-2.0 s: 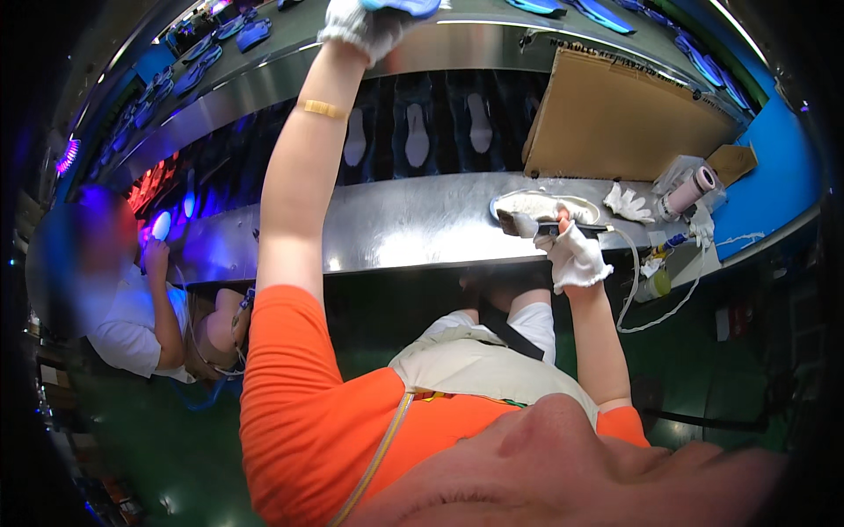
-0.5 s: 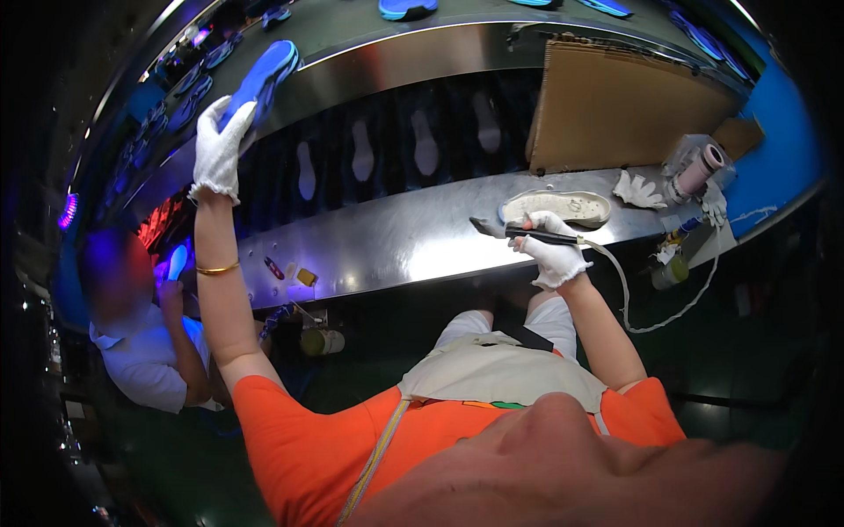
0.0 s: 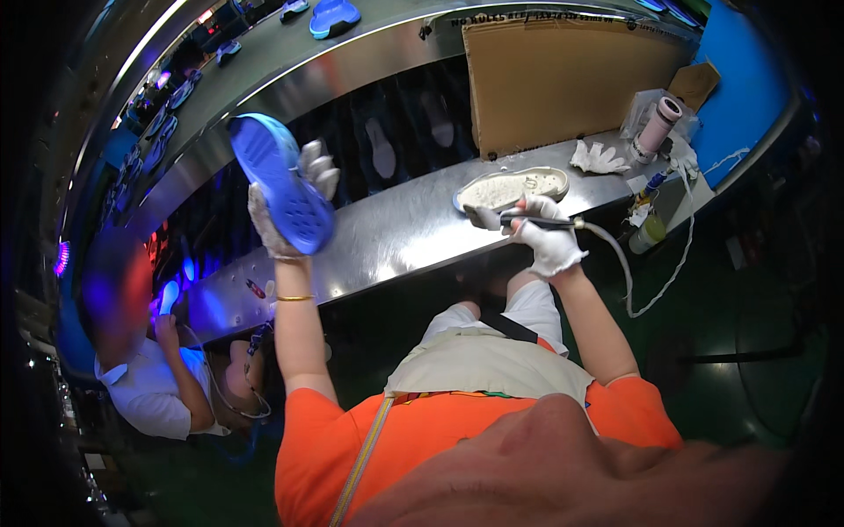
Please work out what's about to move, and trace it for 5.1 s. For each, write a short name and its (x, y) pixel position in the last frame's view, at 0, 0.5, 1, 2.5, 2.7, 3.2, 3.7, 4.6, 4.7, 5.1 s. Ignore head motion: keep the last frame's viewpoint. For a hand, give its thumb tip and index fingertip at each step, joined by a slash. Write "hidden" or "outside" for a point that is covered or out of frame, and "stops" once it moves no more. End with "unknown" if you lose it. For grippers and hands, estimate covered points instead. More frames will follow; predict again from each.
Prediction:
glue brush with hose: (520, 220) (505, 218) (473, 276) (485, 291) (498, 277) (474, 276) (474, 245) (467, 240) (467, 244) (476, 237)
blue shoe sole: (282, 182) (452, 258) (430, 251) (449, 272) (453, 272) (412, 222) (381, 200) (423, 202) (419, 203) (410, 206)
left hand: (252, 189)/(297, 150) (398, 217)/(458, 205) (372, 221)/(435, 203) (401, 230)/(448, 227) (406, 243)/(461, 240) (365, 228)/(433, 200) (331, 222)/(408, 175) (403, 169)/(439, 188) (403, 166)/(438, 186) (390, 166)/(424, 180)
right hand: (515, 225)/(517, 210) (494, 225)/(497, 213) (472, 272)/(468, 266) (476, 292)/(478, 281) (488, 282)/(491, 273) (459, 276)/(464, 269) (463, 248)/(465, 244) (460, 255)/(459, 246) (460, 257)/(459, 249) (464, 251)/(464, 240)

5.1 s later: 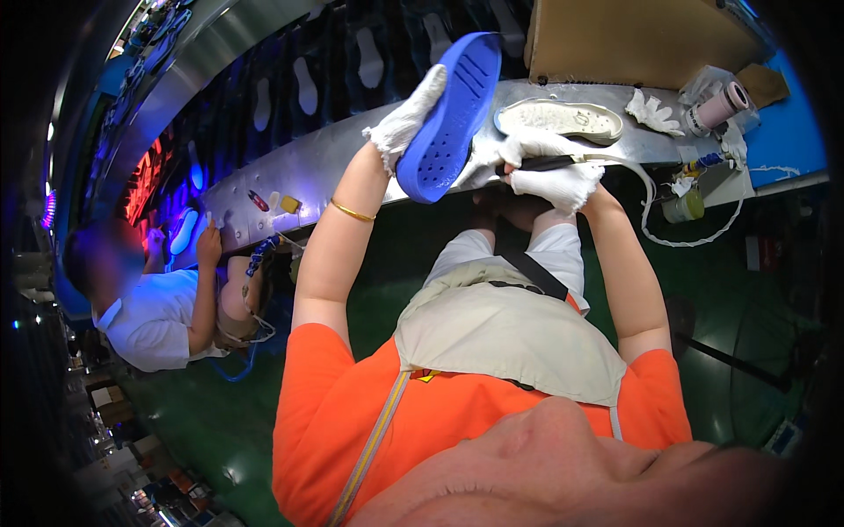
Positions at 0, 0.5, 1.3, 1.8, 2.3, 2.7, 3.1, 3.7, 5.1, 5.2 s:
glue brush with hose: (527, 166) (529, 159) (513, 187) (514, 181) (532, 165) (518, 188) (511, 197) (515, 180) (537, 174) (528, 170)
blue shoe sole: (452, 116) (436, 157) (465, 157) (446, 147) (460, 124) (447, 109) (453, 104) (462, 102) (496, 141) (498, 138)
left hand: (436, 66)/(472, 90) (399, 132)/(447, 129) (421, 136)/(475, 126) (395, 129)/(449, 112) (397, 134)/(469, 110) (395, 130)/(458, 105) (427, 111)/(469, 96) (404, 96)/(466, 92) (476, 110)/(502, 131) (473, 107)/(508, 129)
right hand: (511, 180)/(513, 167) (515, 165)/(517, 151) (495, 184)/(496, 170) (493, 192)/(488, 180) (513, 171)/(515, 160) (499, 195)/(500, 186) (497, 201)/(498, 190) (502, 191)/(505, 175) (523, 192)/(517, 180) (517, 180)/(513, 168)

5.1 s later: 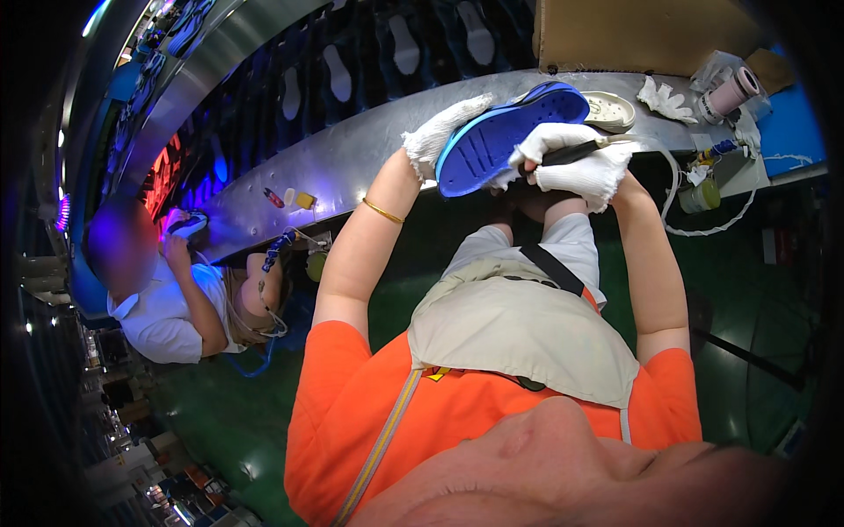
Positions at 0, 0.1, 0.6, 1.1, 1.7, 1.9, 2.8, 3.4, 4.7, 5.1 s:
glue brush with hose: (547, 159) (538, 156) (596, 82) (559, 113) (553, 144) (555, 137) (609, 128) (583, 125) (552, 139) (548, 128)
blue shoe sole: (508, 132) (509, 129) (503, 137) (491, 136) (482, 135) (487, 140) outside outside hidden hidden
blue shoe sole: hidden hidden hidden hidden hidden hidden hidden (206, 6) (392, 134) (496, 181)
left hand: (483, 98)/(511, 119) (480, 95)/(516, 117) (457, 104)/(521, 119) (442, 113)/(501, 114) (431, 125)/(481, 112) (440, 129)/(491, 118) outside (214, 12)/(186, 12) (328, 129)/(406, 82) (420, 133)/(496, 117)
right hand: (534, 179)/(527, 166) (527, 166)/(523, 154) (584, 86)/(588, 77) (545, 120)/(549, 110) (543, 151)/(550, 137) (546, 136)/(553, 126) (616, 132)/(623, 125) (589, 127)/(595, 115) (552, 147)/(556, 133) (532, 141)/(534, 124)

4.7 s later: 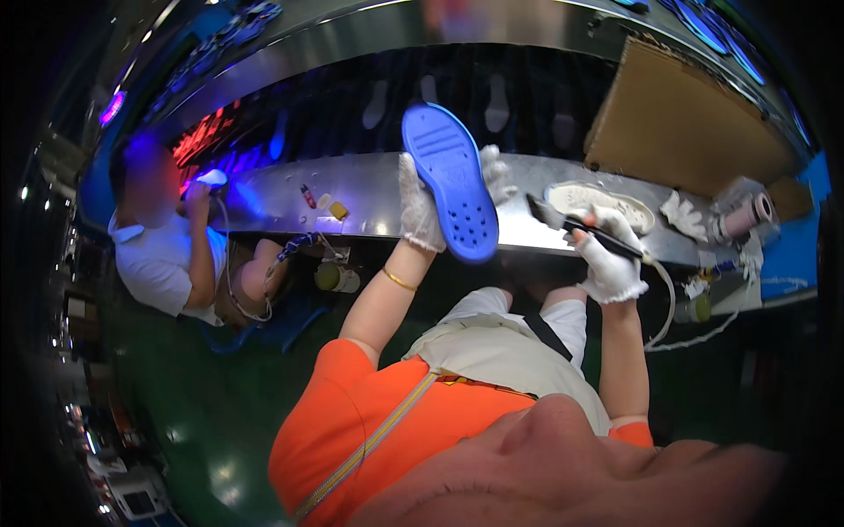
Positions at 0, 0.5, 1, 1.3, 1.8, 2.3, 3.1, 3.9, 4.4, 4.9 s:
glue brush with hose: (580, 228) (580, 218) (584, 242) (572, 242) (561, 259) (561, 291) (551, 256) (556, 254) (545, 237) (559, 235)
blue shoe sole: (451, 182) (523, 250) (527, 245) (533, 250) (520, 250) (526, 263) (478, 173) (530, 179) (514, 189) (491, 168)
left hand: (401, 156)/(477, 141) (474, 190)/(540, 197) (479, 193)/(537, 198) (501, 208)/(544, 211) (483, 192)/(530, 204) (498, 231)/(539, 249) (420, 174)/(512, 152) (499, 159)/(543, 174) (519, 148)/(534, 178) (483, 130)/(509, 153)
right hand: (578, 235)/(585, 224) (564, 225)/(569, 212) (567, 244)/(572, 235) (552, 241)/(559, 221) (543, 263)/(549, 249) (548, 289)/(554, 282) (537, 258)/(539, 254) (543, 260)/(543, 250) (536, 248)/(539, 242) (549, 244)/(549, 236)

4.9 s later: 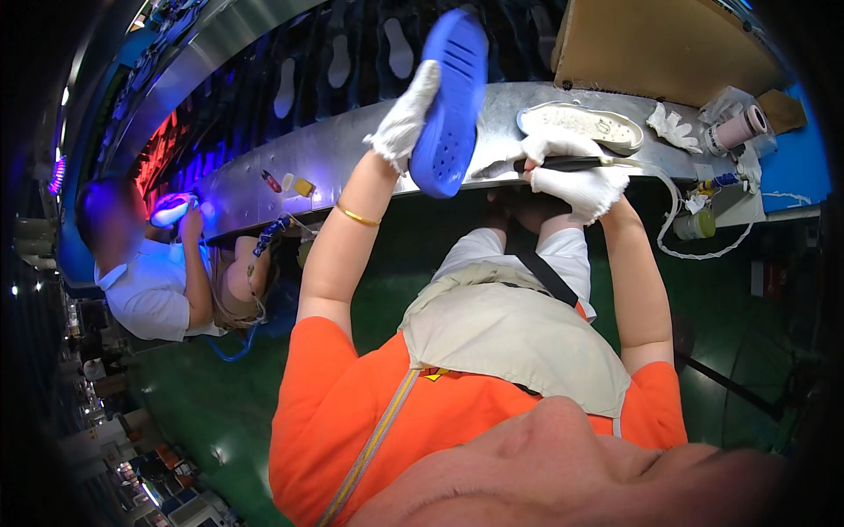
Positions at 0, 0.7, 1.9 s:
glue brush with hose: (541, 165) (552, 144) (531, 191)
blue shoe sole: (450, 104) (498, 177) (470, 137)
left hand: (430, 64)/(468, 84) (462, 132)/(513, 133) (409, 101)/(477, 99)
right hand: (531, 177)/(530, 167) (533, 146)/(537, 136) (512, 195)/(513, 187)

